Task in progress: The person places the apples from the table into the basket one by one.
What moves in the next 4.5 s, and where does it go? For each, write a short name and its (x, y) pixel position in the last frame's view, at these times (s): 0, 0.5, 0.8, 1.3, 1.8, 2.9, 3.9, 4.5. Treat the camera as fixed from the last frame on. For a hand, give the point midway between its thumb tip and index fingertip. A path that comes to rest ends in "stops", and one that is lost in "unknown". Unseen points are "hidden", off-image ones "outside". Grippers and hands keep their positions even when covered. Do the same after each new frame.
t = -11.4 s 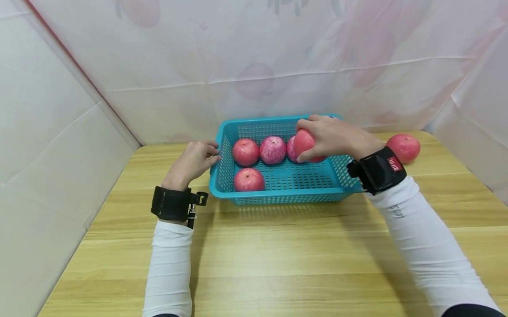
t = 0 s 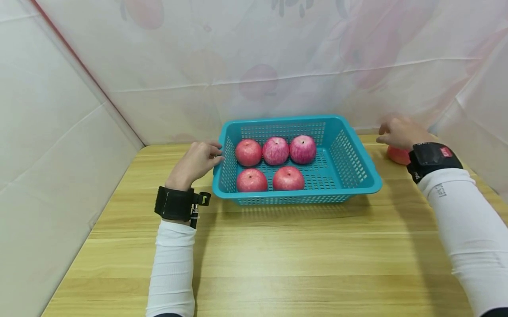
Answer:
red apple: (401, 151) (401, 151) (401, 151) (402, 151) (397, 158) (390, 147) (386, 135) hidden

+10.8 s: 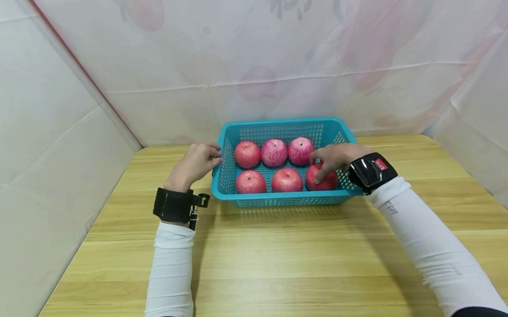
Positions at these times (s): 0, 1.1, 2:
right hand: (317, 173) (353, 142) unknown

